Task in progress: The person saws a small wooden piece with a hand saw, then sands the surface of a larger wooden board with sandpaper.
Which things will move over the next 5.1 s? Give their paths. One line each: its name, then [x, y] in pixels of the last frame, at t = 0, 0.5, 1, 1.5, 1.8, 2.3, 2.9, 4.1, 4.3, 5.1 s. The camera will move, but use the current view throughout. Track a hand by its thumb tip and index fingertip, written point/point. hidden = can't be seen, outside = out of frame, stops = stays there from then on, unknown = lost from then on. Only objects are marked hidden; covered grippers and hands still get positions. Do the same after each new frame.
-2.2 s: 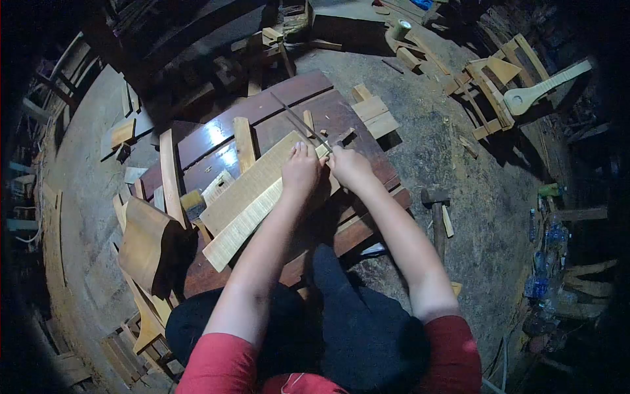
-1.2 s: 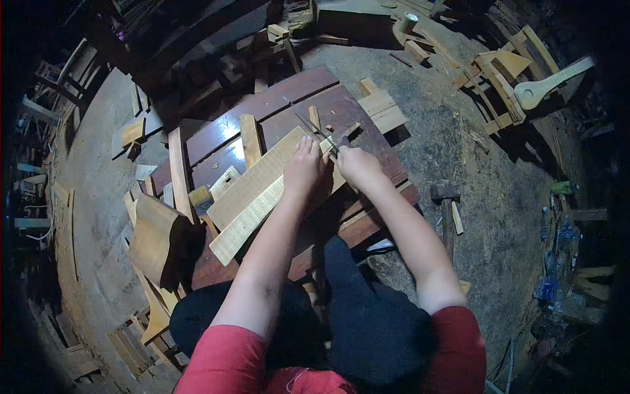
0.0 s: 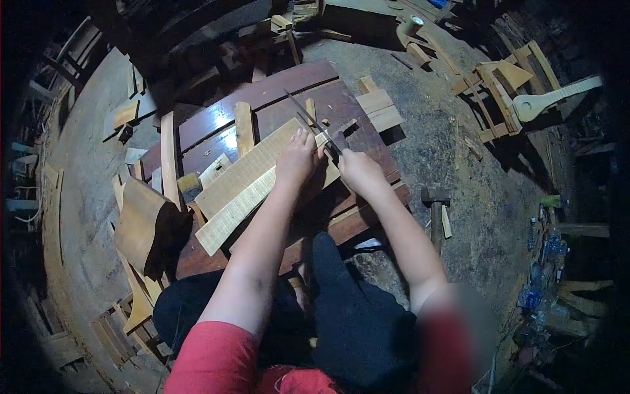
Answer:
thin hand saw: [313, 121] [331, 142] [348, 165] [336, 149] [313, 121] [374, 184] [382, 190] [326, 125] [312, 118] [321, 132]
pale tapered wooden piece: [244, 205] [243, 205] [242, 206] [244, 204] [243, 205] [244, 202] [254, 201] [256, 212] [255, 212] [252, 207]
left hand: [322, 148]/[310, 136] [322, 149]/[310, 137] [322, 150]/[310, 140] [323, 148]/[310, 141] [322, 149]/[310, 140] [322, 149]/[311, 139] [320, 163]/[315, 146] [323, 166]/[319, 148] [324, 163]/[315, 148] [328, 165]/[318, 152]
right hand: [343, 159]/[348, 163] [362, 183]/[367, 183] [373, 208]/[380, 209] [362, 190]/[368, 195] [339, 158]/[345, 163] [398, 235]/[403, 239] [395, 239]/[399, 244] [354, 173]/[360, 178] [341, 164]/[349, 167] [342, 172]/[348, 176]

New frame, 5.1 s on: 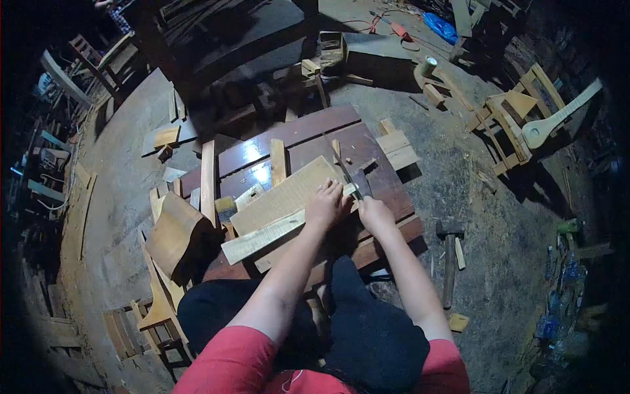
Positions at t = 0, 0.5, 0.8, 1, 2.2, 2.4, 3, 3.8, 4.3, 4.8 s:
thin hand saw: [344, 168] [343, 170] [367, 201] [341, 174] [336, 164] [361, 198] [369, 209] [358, 189] [385, 228] [388, 203]
pale tapered wooden piece: [281, 229] [284, 230] [283, 232] [285, 236] [282, 230] [281, 229] [282, 229] [280, 224] [281, 226] [290, 217]
left hand: [348, 196]/[341, 185] [347, 196]/[339, 183] [347, 196]/[338, 184] [348, 196]/[341, 183] [349, 196]/[341, 182] [347, 195]/[339, 181] [345, 194]/[339, 182] [348, 198]/[342, 184] [349, 197]/[341, 182] [294, 208]/[290, 182]
right hand: [361, 203]/[366, 208] [364, 205]/[369, 211] [394, 241]/[399, 245] [364, 198]/[368, 202] [366, 202]/[369, 206] [384, 234]/[388, 237] [392, 249]/[396, 250] [377, 223]/[381, 226] [406, 284]/[410, 288] [400, 246]/[409, 244]

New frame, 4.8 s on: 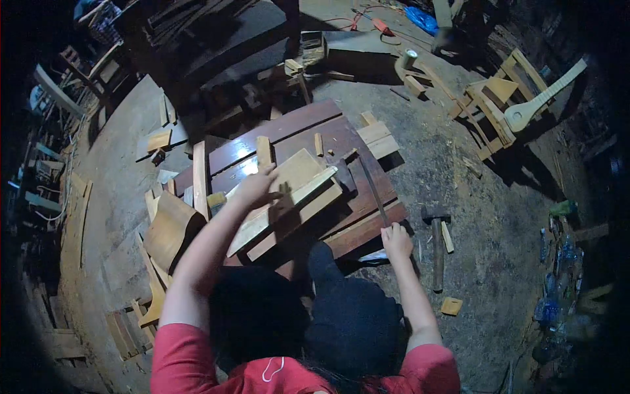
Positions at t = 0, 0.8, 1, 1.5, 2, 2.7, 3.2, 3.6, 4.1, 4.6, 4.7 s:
thin hand saw: [374, 192] [366, 172] stops
dark folded sandpaper: [345, 176] [341, 181] [344, 176] [302, 159] [147, 239] [168, 239] [174, 239] [178, 227] [184, 189] [187, 211] [191, 212]
curved wooden block: [172, 230] [171, 227] [171, 229] [163, 237] stops
left hand: [279, 198]/[274, 174] [186, 246]/[179, 237] [182, 263]/[175, 253] [159, 270]/[161, 261] [144, 222]/[169, 218] [177, 229]/[170, 222] [158, 235]/[176, 215] [180, 237]/[177, 223] [172, 267]/[168, 268] [194, 293]/[167, 294] [194, 293]/[168, 293]
right hand: [384, 230]/[393, 228] [342, 190]/[346, 182] [349, 184]/[357, 178] [320, 130]/[325, 136] [137, 209]/[153, 201] [175, 218]/[184, 214] [188, 221]/[190, 211] [194, 191]/[192, 189] [190, 164]/[192, 162] [201, 209]/[194, 198] [206, 209]/[197, 199]

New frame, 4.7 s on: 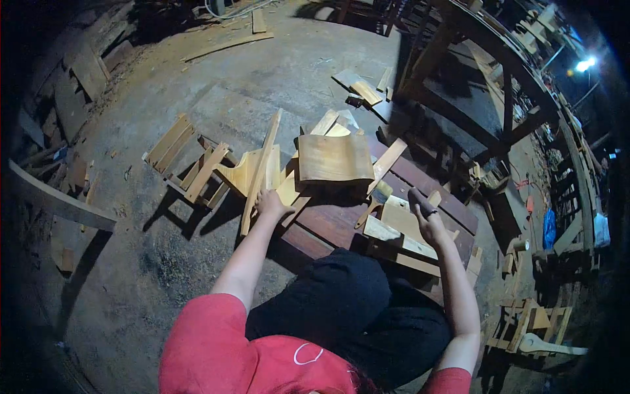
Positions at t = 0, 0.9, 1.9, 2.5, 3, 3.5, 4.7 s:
dark folded sandpaper: [421, 202] [438, 208] [450, 202] [462, 193] [483, 220] [496, 219] [482, 207]
long yellowish wooden board: [288, 187] [293, 176] [275, 205] [435, 218] [470, 247] [486, 232] [498, 218]
left hand: [292, 214]/[269, 185] [289, 207]/[270, 186] [210, 206]/[215, 160] [406, 212]/[437, 195] [471, 229]/[478, 226] [533, 217]/[524, 192] [525, 178]/[507, 169]
right hand: [416, 207]/[414, 192] [433, 214]/[431, 199] [444, 206]/[448, 193] [454, 194]/[456, 180] [465, 238]/[464, 206] [475, 215]/[482, 202] [489, 208]/[474, 202]

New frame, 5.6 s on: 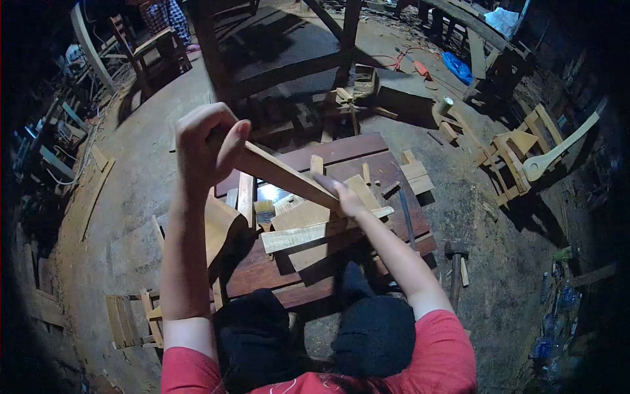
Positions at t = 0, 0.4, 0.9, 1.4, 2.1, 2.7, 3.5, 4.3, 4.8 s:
dark folded sandpaper: [328, 184] [301, 162] [299, 161] [309, 168] [323, 177] [331, 182] [303, 159] [343, 191] [324, 166]
long yellowish wooden board: [281, 175] [275, 173] [272, 171] [273, 171] [270, 170] [269, 169] [266, 167] [275, 170] [278, 167]
left hand: [251, 122]/[230, 131] [261, 126]/[240, 125] [247, 119]/[231, 126] [243, 115]/[230, 125] [223, 107]/[218, 125] [216, 103]/[216, 120] [222, 95]/[217, 118] [220, 104]/[220, 124] [233, 92]/[225, 117]
right hand: [332, 181]/[317, 175] [316, 170]/[285, 152] [318, 167]/[287, 153] [323, 174]/[296, 164] [331, 184]/[311, 166] [339, 186]/[323, 178] [321, 166]/[295, 156] [341, 189]/[331, 180] [309, 193]/[311, 154]

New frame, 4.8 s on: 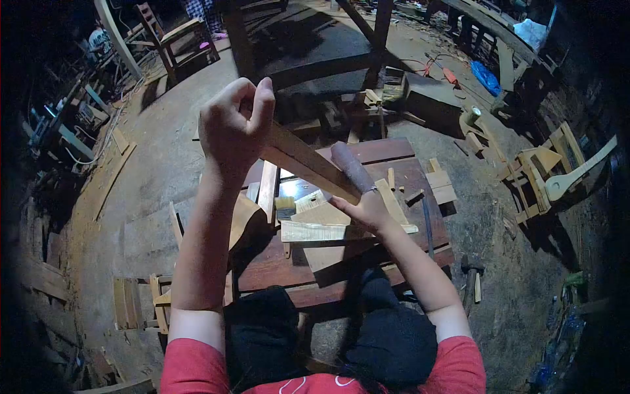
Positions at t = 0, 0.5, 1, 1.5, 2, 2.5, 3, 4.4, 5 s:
dark folded sandpaper: [352, 167] [354, 160] [357, 158] [367, 172] [366, 173] [361, 169] [359, 168] [336, 137] [342, 147]
long yellowish wooden board: [306, 164] [297, 148] [310, 147] [311, 151] [304, 150] [306, 152] [305, 151] [306, 147] [299, 147]
left hand: [266, 82]/[255, 107] [269, 132]/[262, 87] [290, 116]/[257, 104] [281, 116]/[256, 104] [279, 113]/[246, 108] [292, 115]/[252, 112] [291, 116]/[255, 111] [291, 119]/[262, 106] [287, 120]/[260, 105]
right hand: [335, 194]/[340, 154] [344, 184]/[346, 158] [355, 168]/[353, 141] [369, 172]/[357, 161] [365, 174]/[360, 162] [367, 166]/[359, 160] [368, 164]/[355, 163] [351, 153]/[342, 149] [353, 164]/[344, 157]

